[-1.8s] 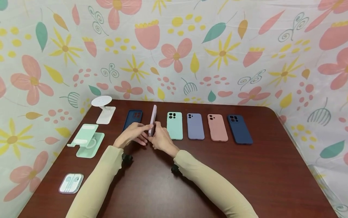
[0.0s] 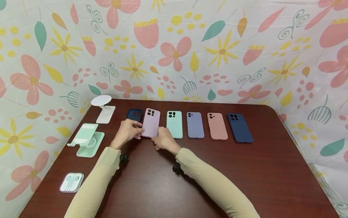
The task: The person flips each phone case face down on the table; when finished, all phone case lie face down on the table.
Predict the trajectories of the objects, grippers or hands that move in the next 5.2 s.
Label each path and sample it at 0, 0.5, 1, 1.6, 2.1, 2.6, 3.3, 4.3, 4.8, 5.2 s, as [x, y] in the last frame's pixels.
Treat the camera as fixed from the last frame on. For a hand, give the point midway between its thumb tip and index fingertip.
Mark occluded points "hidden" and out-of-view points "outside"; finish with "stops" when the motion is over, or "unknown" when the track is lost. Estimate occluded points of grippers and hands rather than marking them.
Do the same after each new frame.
left hand: [149, 128] [152, 133] [152, 131] [136, 126] [131, 126] [132, 128] [133, 129] [137, 126] [134, 122] [129, 120]
right hand: [159, 138] [161, 138] [162, 136] [147, 132] [140, 132] [141, 130] [142, 128] [137, 126] [136, 130] [136, 133]

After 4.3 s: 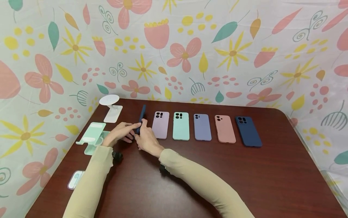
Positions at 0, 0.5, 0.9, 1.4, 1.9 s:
left hand: [144, 127] [141, 122] [136, 121] [135, 122] [135, 127]

